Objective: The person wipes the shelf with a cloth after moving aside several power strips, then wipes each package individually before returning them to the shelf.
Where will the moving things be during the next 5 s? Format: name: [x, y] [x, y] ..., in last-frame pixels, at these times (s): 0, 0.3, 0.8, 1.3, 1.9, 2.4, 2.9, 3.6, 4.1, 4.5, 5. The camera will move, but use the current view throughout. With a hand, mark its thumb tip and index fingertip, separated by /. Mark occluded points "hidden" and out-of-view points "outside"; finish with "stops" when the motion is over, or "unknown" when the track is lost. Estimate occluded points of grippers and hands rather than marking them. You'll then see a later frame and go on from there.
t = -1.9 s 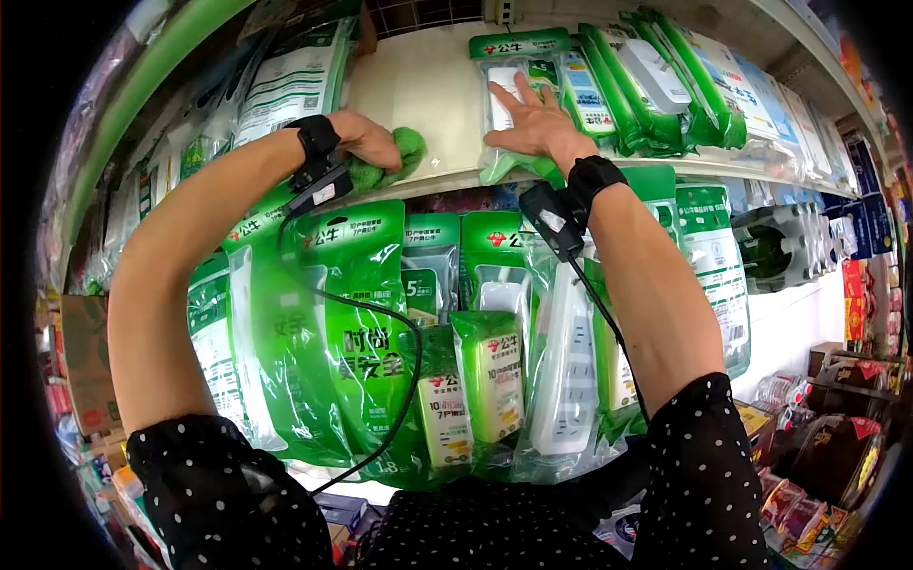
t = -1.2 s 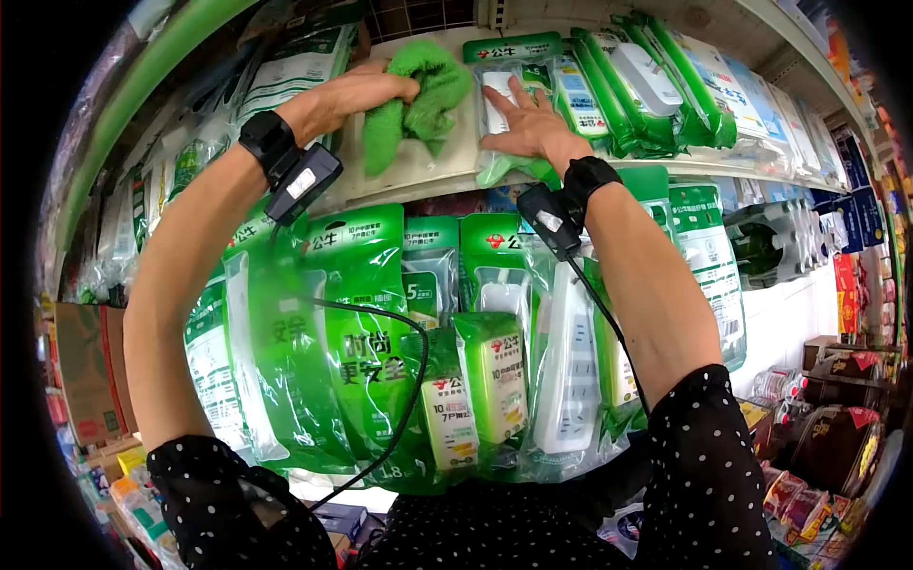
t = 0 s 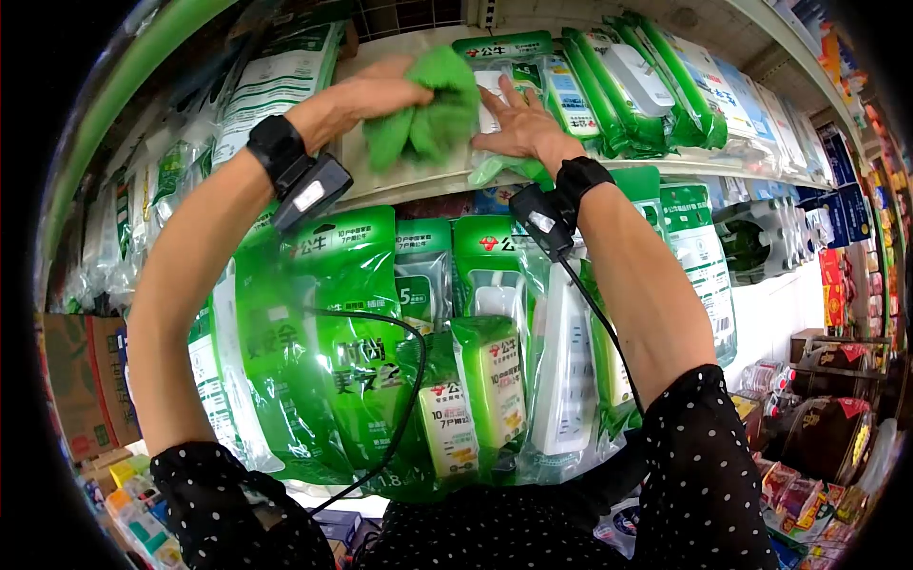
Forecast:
green cleaning cloth: [429, 108] [444, 139] [442, 110] [422, 159] [422, 58] [408, 60] [399, 148] [437, 153] [450, 154] [452, 156] [452, 162]
left hand: [427, 101]/[436, 90] [442, 130]/[456, 115] [445, 95]/[450, 93] [424, 174]/[423, 154] [408, 61]/[404, 63] [409, 74]/[399, 68] [372, 177]/[367, 165] [418, 170]/[424, 154] [430, 182]/[435, 153] [427, 197]/[427, 157] [441, 203]/[436, 148]

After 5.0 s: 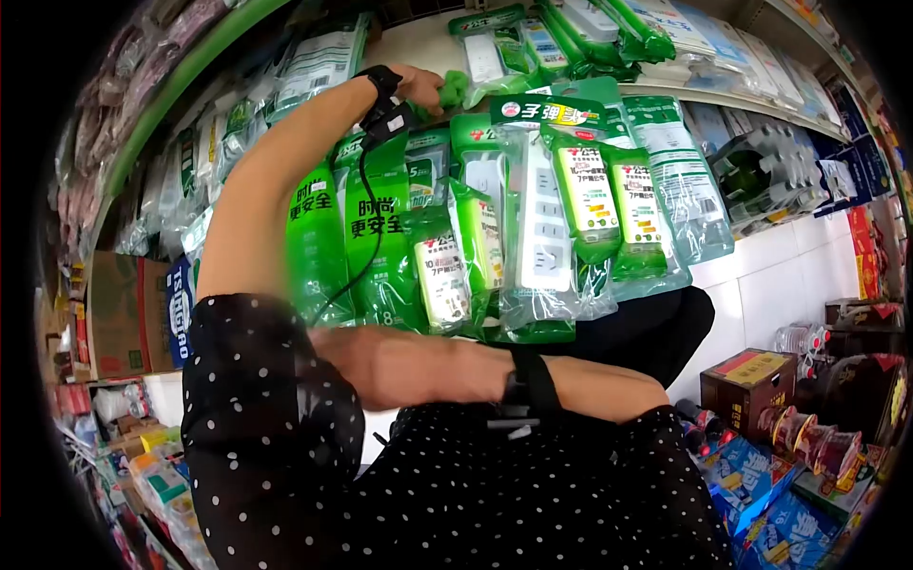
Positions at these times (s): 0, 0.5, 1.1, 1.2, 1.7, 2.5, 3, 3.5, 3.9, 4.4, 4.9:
green cleaning cloth: [451, 91] [447, 90] [418, 93] [432, 84] [443, 90] [438, 92] [442, 71] [427, 38] [414, 29] [428, 84] [441, 54]
left hand: [442, 116]/[440, 86] [441, 115]/[433, 94] [419, 103]/[412, 97] [434, 95]/[424, 90] [448, 110]/[443, 100] [436, 93]/[431, 99] [466, 92]/[458, 79] [423, 51]/[419, 49] [416, 47]/[408, 45] [404, 104]/[400, 105] [446, 39]/[455, 39]
right hand: [328, 388]/[314, 374] [406, 400]/[373, 396] [457, 318]/[436, 280] [457, 317]/[436, 282] [479, 331]/[458, 307] [479, 273]/[468, 238] [475, 269]/[461, 226] [474, 274]/[458, 223] [473, 277]/[459, 223] [495, 249]/[479, 190] [582, 58]/[564, 56]

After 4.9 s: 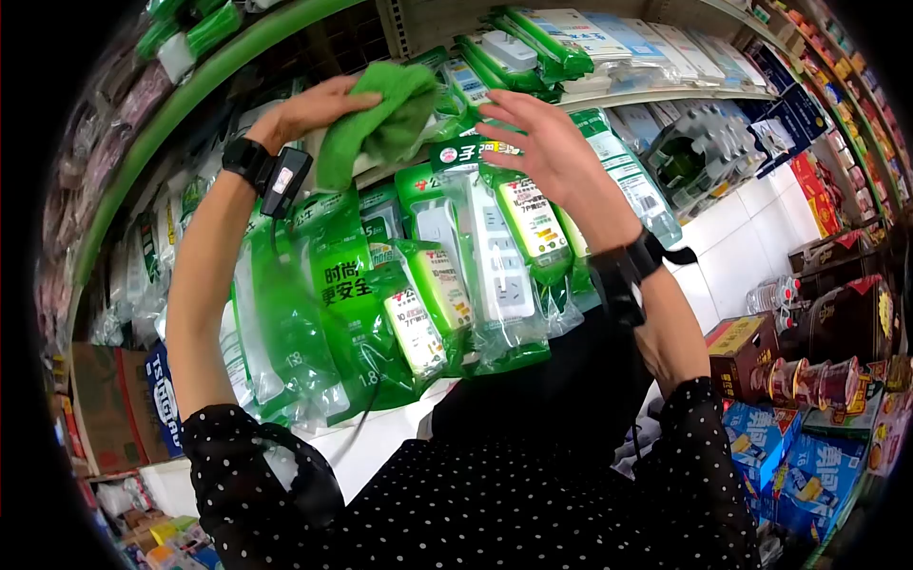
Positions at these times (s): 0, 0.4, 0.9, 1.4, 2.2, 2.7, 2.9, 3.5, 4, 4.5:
green cleaning cloth: [379, 117] [390, 142] [189, 303] [212, 337] stops
small green and white power strip pack: [532, 219] [532, 219] [532, 219] [532, 219] [522, 216] [424, 217] [372, 211] [448, 184] [474, 173] [502, 177]
small green and white power strip pack: [573, 235] [573, 235] [573, 235] [573, 235] [573, 235] [573, 235] [573, 235] [555, 176] [490, 242] [492, 217]
left hand: [381, 99]/[388, 96] [417, 136]/[432, 98] [186, 309]/[176, 268] [216, 312]/[200, 285] [406, 303]/[414, 265] [429, 211]/[436, 201] [375, 207]/[386, 202] [443, 169]/[460, 161] [461, 145]/[485, 150] [454, 119]/[469, 136]
right hand: [507, 98]/[490, 97] [434, 82]/[420, 89] [524, 133]/[517, 128] [567, 192]/[554, 172] [518, 247]/[530, 173] [430, 269]/[454, 157] [540, 229]/[566, 157] [549, 189]/[583, 120] [485, 145]/[502, 125] [505, 183]/[511, 129]

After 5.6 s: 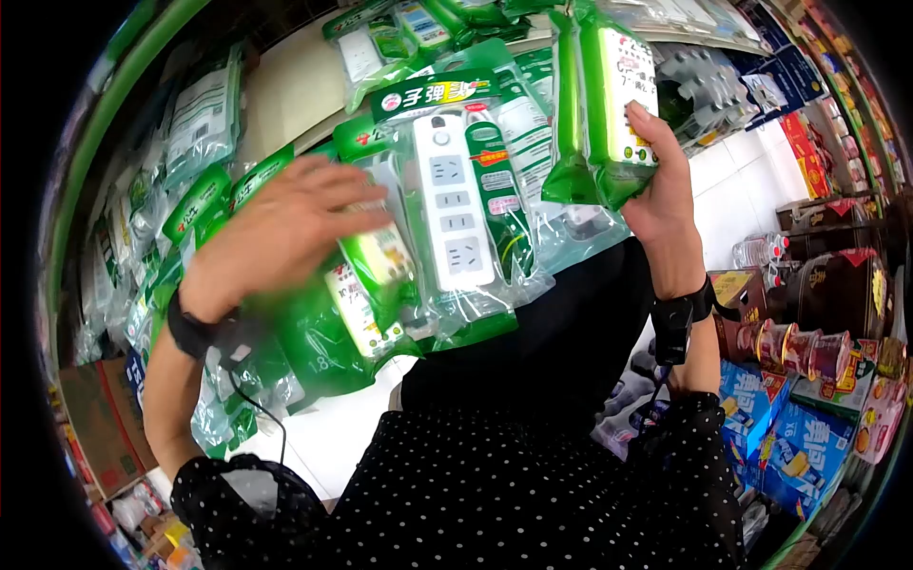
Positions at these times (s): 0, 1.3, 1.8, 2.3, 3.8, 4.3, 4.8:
small green and white power strip pack: [625, 103] [435, 122] [364, 31] [304, 12] hidden hidden [292, 17]
small green and white power strip pack: [573, 114] [418, 137] [374, 64] [312, 24] hidden hidden [296, 29]
small green and white power strip pack: [379, 259] [484, 92] [375, 10] [301, 3] hidden hidden [287, 7]
small green and white power strip pack: [361, 312] [361, 312] [361, 312] [361, 312] [361, 312] [361, 312] [337, 215]
left hand: [329, 230]/[380, 217] [379, 53]/[406, 75] outside/[382, 9] [294, 12]/[294, 11] outside [314, 264]/[364, 229] [293, 237]/[329, 161]
right hand: [631, 110]/[601, 101] [523, 107]/[463, 115] [486, 8]/[438, 48] [431, 146]/[420, 111] [426, 156]/[415, 117] [411, 156]/[403, 130] [357, 207]/[370, 174]

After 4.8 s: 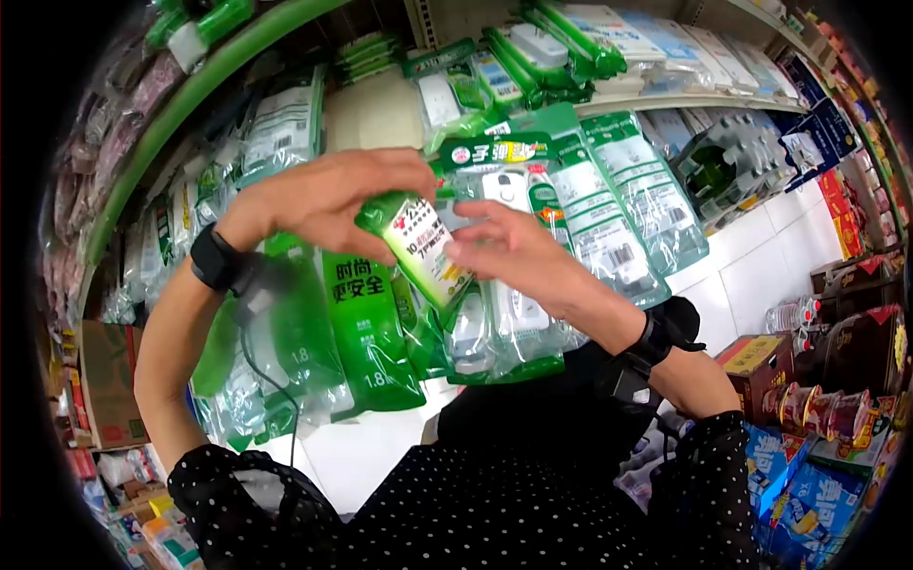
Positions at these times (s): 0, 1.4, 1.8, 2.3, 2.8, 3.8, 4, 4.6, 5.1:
small green and white power strip pack: [424, 248] hidden hidden hidden hidden [364, 30] stops
white power strip in clear bag with dark green header: [519, 249] [519, 249] [519, 249] [519, 249] [519, 249] [519, 249] [519, 249] [518, 262] [443, 254]
left hand: [388, 260]/[429, 201] [360, 31]/[360, 27] [349, 24]/[350, 21] [349, 29]/[356, 25] [401, 30]/[415, 36] unknown
right hand: [451, 245]/[456, 217] [469, 118]/[460, 123] [443, 137]/[439, 140] [442, 144]/[438, 146] [448, 110]/[442, 117] unknown

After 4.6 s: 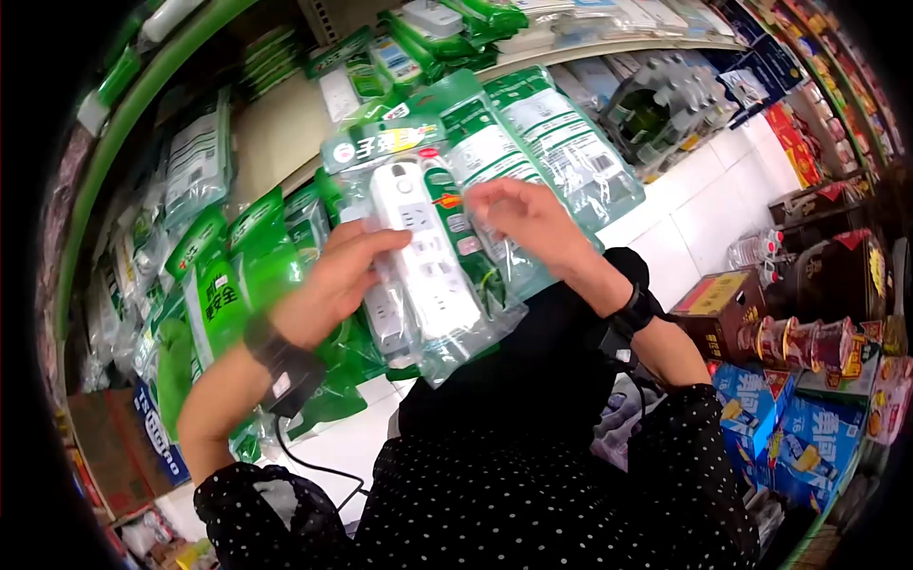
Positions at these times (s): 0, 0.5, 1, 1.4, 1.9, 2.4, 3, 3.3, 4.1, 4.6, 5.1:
white power strip in clear bag with dark green header: [428, 245] [354, 252] [361, 260] [374, 276] [374, 280] stops
large green power strip bag with white printed back: [568, 147] [568, 147] [567, 150] [567, 150] [618, 99] [380, 33] [285, 105] [273, 124] [293, 115] [272, 132] [272, 132]
left hand: [406, 235]/[415, 225] [321, 244]/[339, 230] [328, 270]/[336, 252] [328, 288]/[340, 273] [306, 222]/[319, 178] [380, 23]/[413, 40] [250, 108]/[267, 98] [252, 130]/[263, 126] [280, 128]/[269, 128] [301, 207]/[304, 171] [321, 294]/[310, 257]
right hand: [484, 214]/[475, 195] [591, 136]/[600, 130] [586, 143]/[586, 150] [588, 145]/[587, 150] [657, 100]/[653, 95] [417, 62]/[435, 26] [367, 124]/[373, 99] [448, 166]/[444, 137] unknown

